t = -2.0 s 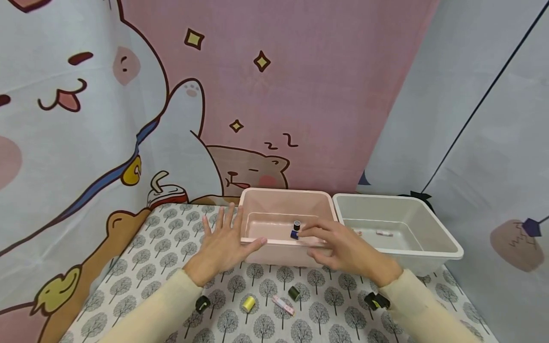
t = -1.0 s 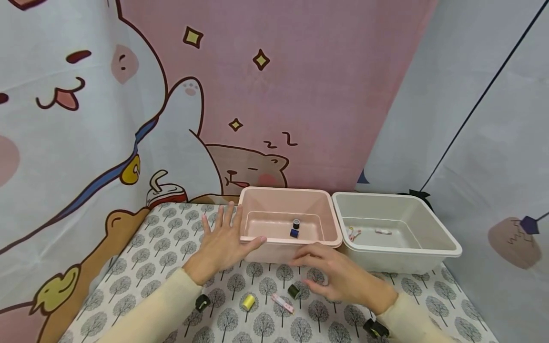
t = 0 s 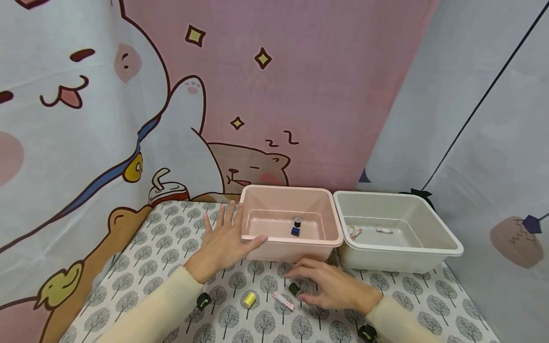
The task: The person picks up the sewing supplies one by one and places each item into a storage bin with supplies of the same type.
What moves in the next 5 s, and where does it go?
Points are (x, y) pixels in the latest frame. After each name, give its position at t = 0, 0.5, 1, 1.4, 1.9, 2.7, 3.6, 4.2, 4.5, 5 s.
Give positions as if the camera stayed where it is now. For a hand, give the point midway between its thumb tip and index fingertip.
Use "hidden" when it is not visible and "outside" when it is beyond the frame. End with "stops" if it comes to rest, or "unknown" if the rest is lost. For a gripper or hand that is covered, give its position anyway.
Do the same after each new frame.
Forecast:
dark green thread spool: (294, 289) (294, 289) (295, 289) (296, 289) (296, 286) (298, 277) (302, 257) (307, 240) (309, 234) (310, 225)
right hand: (297, 289) (297, 291) (296, 292) (297, 294) (298, 291) (299, 281) (305, 261) (311, 245) (312, 239) (314, 229)

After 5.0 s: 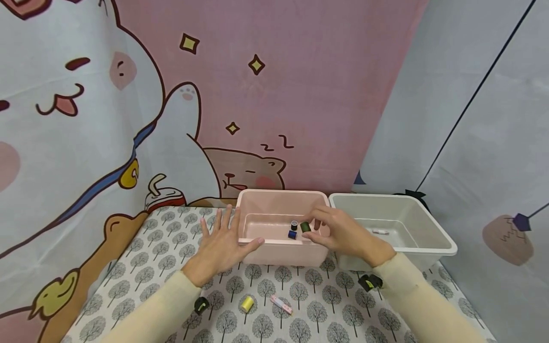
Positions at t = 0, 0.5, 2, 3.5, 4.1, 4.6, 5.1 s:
dark green thread spool: (305, 227) (308, 216) (308, 196) (307, 232) stops
right hand: (309, 231) (312, 219) (312, 200) (313, 206) (309, 214) (307, 225) (304, 236)

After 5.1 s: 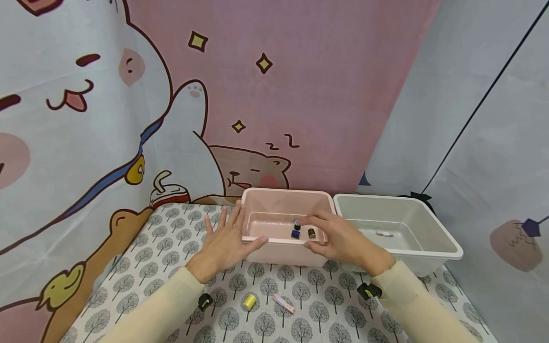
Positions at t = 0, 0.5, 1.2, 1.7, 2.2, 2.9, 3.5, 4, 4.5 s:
right hand: (308, 235) (306, 247) (300, 268) (294, 287) (291, 299) (289, 308) (287, 306) (286, 308) (285, 311)

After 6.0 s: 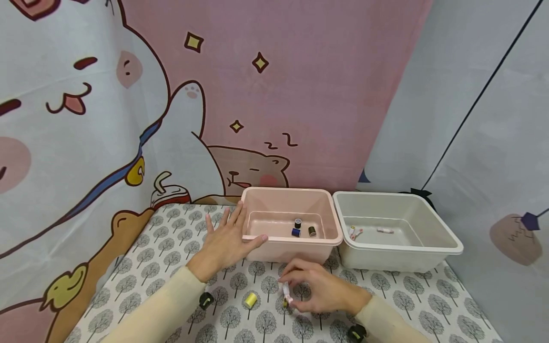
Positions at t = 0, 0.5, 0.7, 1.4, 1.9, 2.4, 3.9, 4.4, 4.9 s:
folded pink-white measuring tape: (287, 293) (290, 286) (293, 283) (302, 269) (313, 255) (325, 240) (366, 210) (375, 202) (379, 199)
right hand: (290, 295) (294, 290) (295, 285) (306, 271) (318, 257) (331, 243) (372, 212) (380, 203) (385, 198)

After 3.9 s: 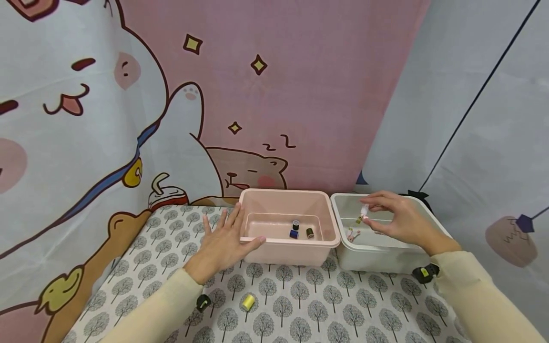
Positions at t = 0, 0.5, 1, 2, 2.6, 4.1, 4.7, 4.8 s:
folded pink-white measuring tape: (364, 212) (373, 204) (377, 201) (367, 236) stops
right hand: (370, 213) (378, 205) (383, 200) (382, 206) (371, 216) (326, 256) (302, 274) (298, 276)

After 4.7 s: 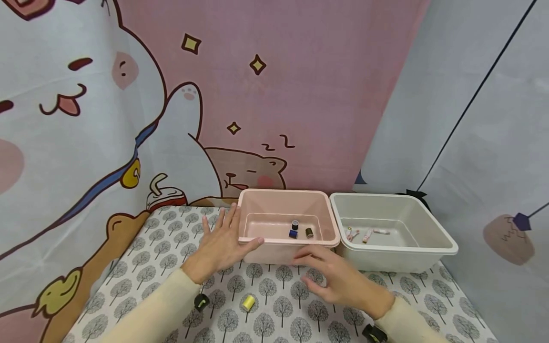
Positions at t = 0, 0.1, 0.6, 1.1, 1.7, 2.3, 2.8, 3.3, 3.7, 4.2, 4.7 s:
yellow thread spool: (248, 303) (248, 303) (248, 303) (248, 303) (248, 303) (248, 301) (250, 300) (256, 294) (263, 287) (270, 277) (278, 258)
right hand: (302, 274) (298, 276) (280, 293) (263, 304) (251, 306) (251, 307) (254, 305) (259, 298) (266, 290) (273, 282) (282, 263)

